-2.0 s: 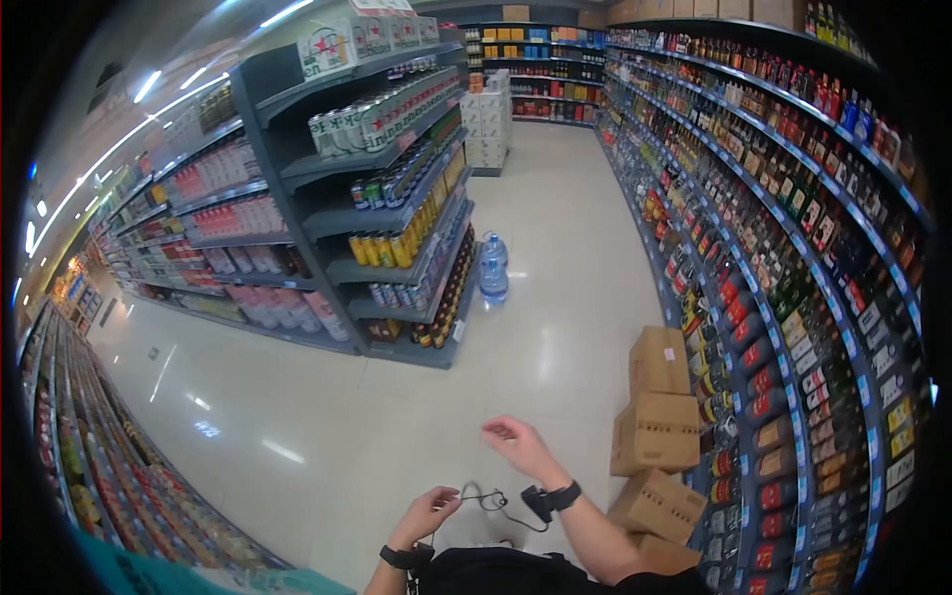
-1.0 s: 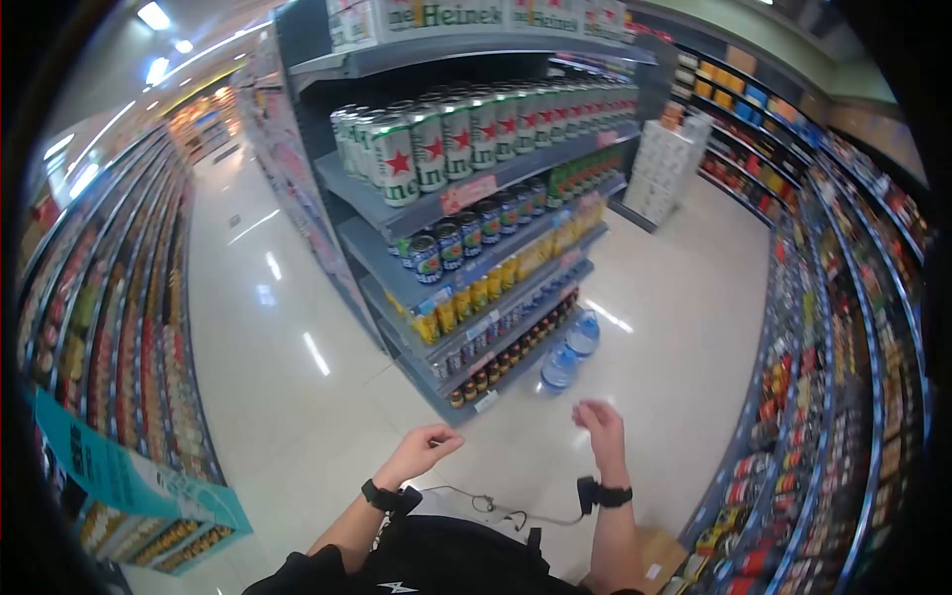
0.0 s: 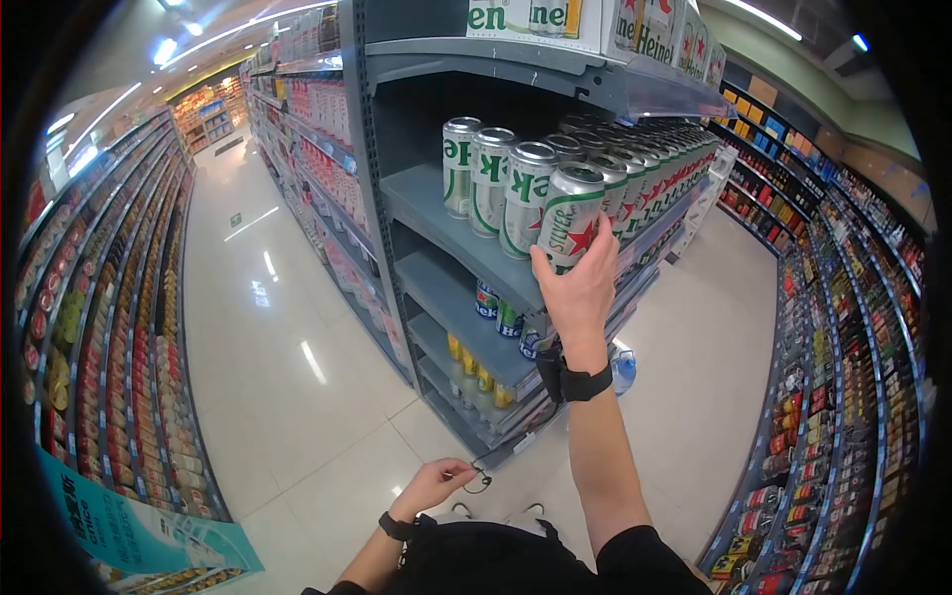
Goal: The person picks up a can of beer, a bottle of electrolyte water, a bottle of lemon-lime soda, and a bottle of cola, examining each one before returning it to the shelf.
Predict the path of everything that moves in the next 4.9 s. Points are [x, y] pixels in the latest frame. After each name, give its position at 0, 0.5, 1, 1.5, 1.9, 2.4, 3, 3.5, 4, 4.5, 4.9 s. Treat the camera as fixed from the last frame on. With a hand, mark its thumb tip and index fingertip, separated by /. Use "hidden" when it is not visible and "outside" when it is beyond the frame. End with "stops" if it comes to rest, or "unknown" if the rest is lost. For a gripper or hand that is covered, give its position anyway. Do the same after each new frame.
silver Heineken beer can: [571, 217] [558, 242] [465, 415] [443, 454] [446, 455] [490, 443] [506, 446] [502, 446] [490, 456] stops
left hand: [473, 475]/[475, 473] [460, 457]/[461, 450] [401, 426]/[438, 404] [409, 427]/[460, 433] [409, 427]/[466, 439] [453, 431]/[472, 429] [456, 422]/[474, 420] [460, 428]/[480, 428] [466, 441]/[482, 433] stops
right hand: [541, 250]/[602, 212] [535, 267]/[591, 221] [460, 456]/[471, 391] [485, 473]/[491, 437] [484, 470]/[488, 439] [482, 449]/[485, 429] [505, 454]/[490, 439] [503, 457]/[482, 442] [524, 438]/[472, 448] stops

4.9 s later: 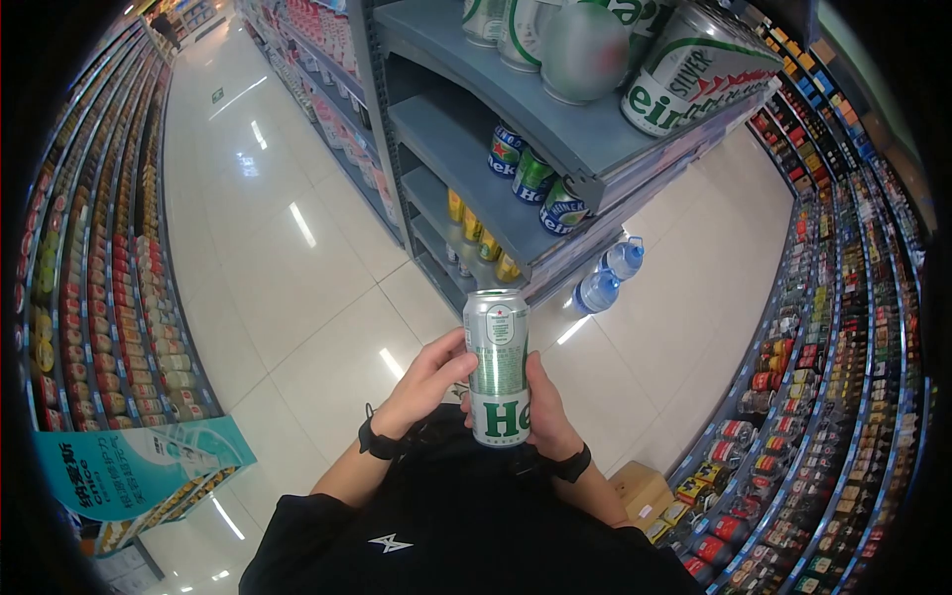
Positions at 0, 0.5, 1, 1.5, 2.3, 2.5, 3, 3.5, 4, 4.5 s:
silver Heineken beer can: [498, 367] [509, 361] [505, 358] [503, 353] [494, 344] [502, 347] [511, 352] [516, 365] [501, 360] [492, 371]
left hand: [474, 356]/[490, 335] [465, 332]/[495, 332] [481, 328]/[500, 323] [489, 331]/[498, 313] [481, 321]/[497, 317] [480, 314]/[495, 308] [479, 329]/[496, 310] [484, 320]/[508, 316] [477, 327]/[496, 315] [462, 336]/[491, 334]
right hand: [539, 346]/[473, 359] [547, 333]/[476, 347] [554, 331]/[470, 345] [517, 370]/[485, 359] [493, 390]/[497, 346] [491, 392]/[495, 345] [522, 374]/[485, 354] [542, 367]/[481, 374] [529, 350]/[474, 356] [539, 347]/[461, 366]

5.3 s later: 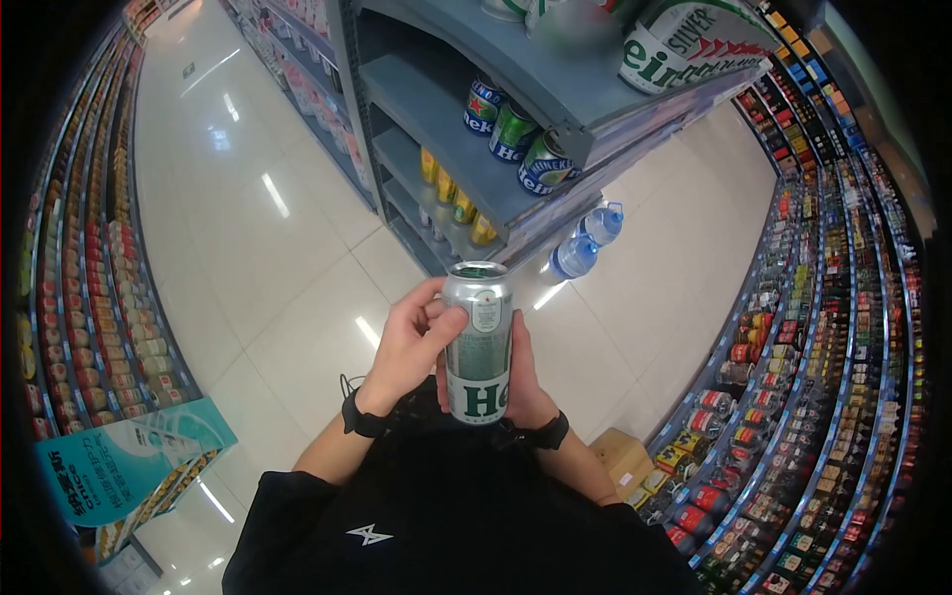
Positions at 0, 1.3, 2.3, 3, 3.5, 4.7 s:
silver Heineken beer can: [478, 344] [467, 326] [453, 329] [487, 329] [510, 283] [547, 280]
left hand: [461, 311]/[468, 285] [474, 340]/[474, 280] [416, 282]/[450, 292] [397, 281]/[457, 264] [527, 323]/[489, 251] [542, 272]/[524, 253]
right hand: [520, 306]/[443, 345] [518, 321]/[473, 316] [474, 362]/[434, 340] [510, 378]/[457, 335] [509, 341]/[512, 275] [555, 323]/[536, 279]

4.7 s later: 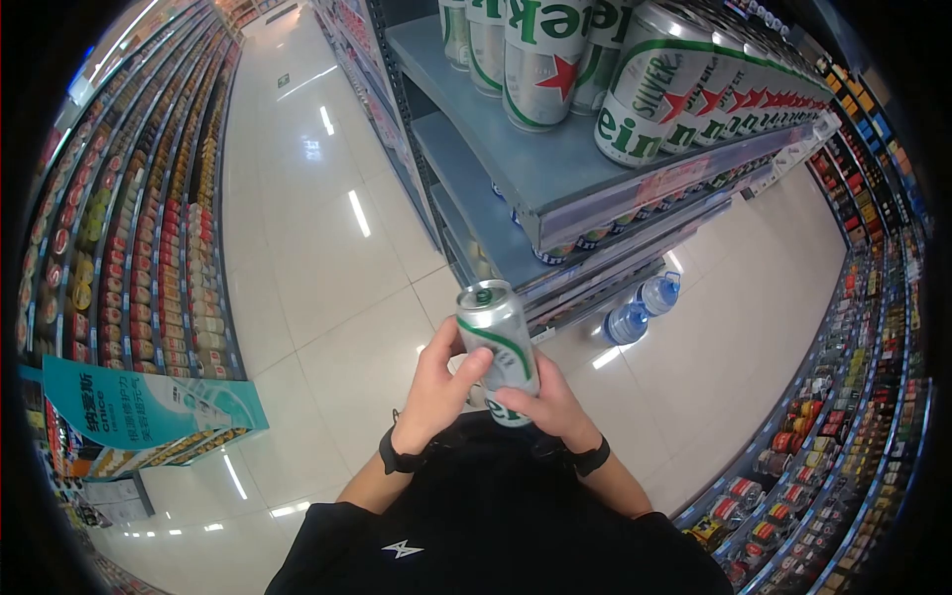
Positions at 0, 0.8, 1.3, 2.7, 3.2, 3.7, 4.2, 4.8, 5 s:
silver Heineken beer can: [498, 353] [449, 348] [508, 334] [512, 219] [585, 77] [601, 84] [567, 84] [577, 85] [582, 85]
left hand: [484, 346]/[482, 325] [418, 318]/[460, 306] [421, 308]/[461, 296] [529, 279]/[477, 158] [628, 119]/[582, 53] [645, 119]/[588, 49] [629, 165]/[542, 87] [631, 163]/[542, 90] [631, 162]/[547, 95]
right hand: [497, 392]/[499, 349] [485, 412]/[501, 341] [541, 350]/[496, 338] [614, 385]/[599, 285] [637, 380]/[625, 344] [655, 357]/[635, 333] [649, 355]/[625, 343] [658, 362]/[635, 352] [652, 364]/[629, 357]

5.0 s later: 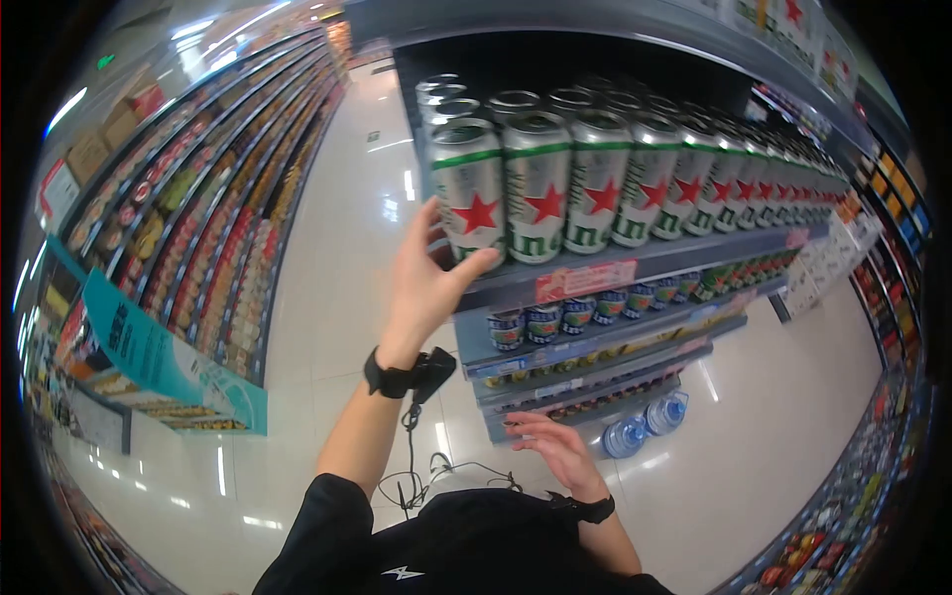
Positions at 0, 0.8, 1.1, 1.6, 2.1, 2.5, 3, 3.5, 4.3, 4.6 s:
left hand: [493, 254]/[445, 204] [501, 307]/[418, 213] [376, 365]/[345, 317] [403, 451]/[419, 432] [422, 448]/[442, 428] [549, 580]/[557, 556] [692, 581]/[693, 563] [818, 490]/[815, 481] [860, 379]/[852, 376] [857, 322]/[851, 315]
right hand: [539, 443]/[518, 431] [512, 441]/[492, 433] [438, 417]/[422, 418] [371, 396]/[366, 394] [415, 433]/[409, 422] [600, 555]/[589, 543] [745, 565]/[737, 556] [832, 508]/[827, 504] [874, 356]/[869, 356] [870, 324]/[865, 325]

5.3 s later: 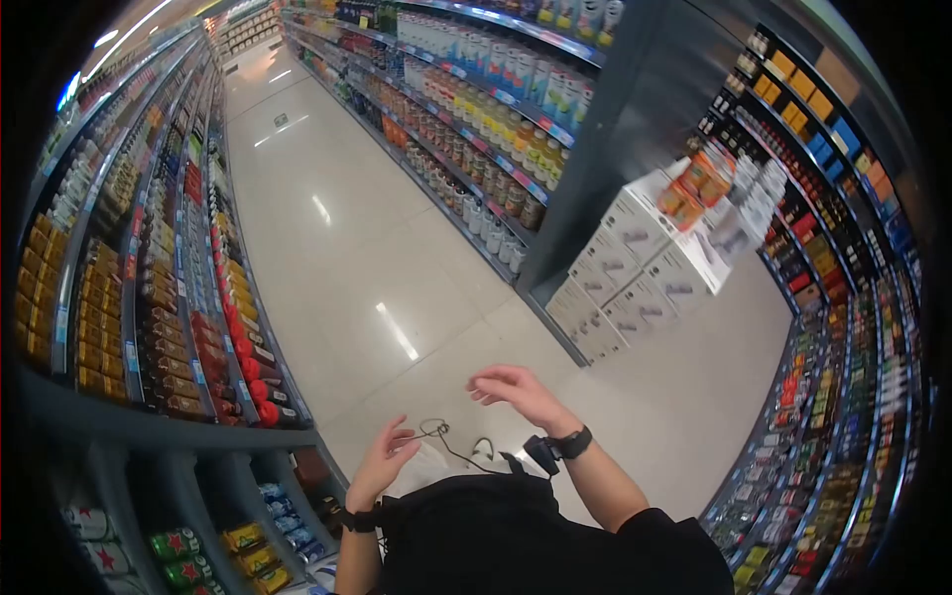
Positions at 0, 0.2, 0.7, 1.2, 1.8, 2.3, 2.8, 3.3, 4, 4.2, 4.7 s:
white and blue grapefruit electrolyte water bottle: hidden hidden [525, 71] [525, 71] [525, 71] [525, 71] [526, 71] [520, 75] [462, 97] [459, 110] [454, 108]
left hand: [420, 446]/[405, 418] [386, 370]/[378, 352] [355, 185]/[356, 182] [406, 123]/[408, 127] [455, 89]/[456, 92] [461, 89]/[463, 92] [473, 90]/[476, 94] [461, 87]/[463, 90] [456, 75]/[475, 74] [463, 78]/[470, 84] [461, 66]/[471, 77]
right hand: [487, 376]/[475, 377] [411, 309]/[404, 312] [411, 166]/[407, 172] [420, 91]/[417, 98] [501, 80]/[500, 85] [548, 71]/[567, 74] [516, 47]/[535, 50] [503, 54]/[520, 48] [458, 66]/[484, 66] [475, 87]/[470, 95] [445, 81]/[446, 94]

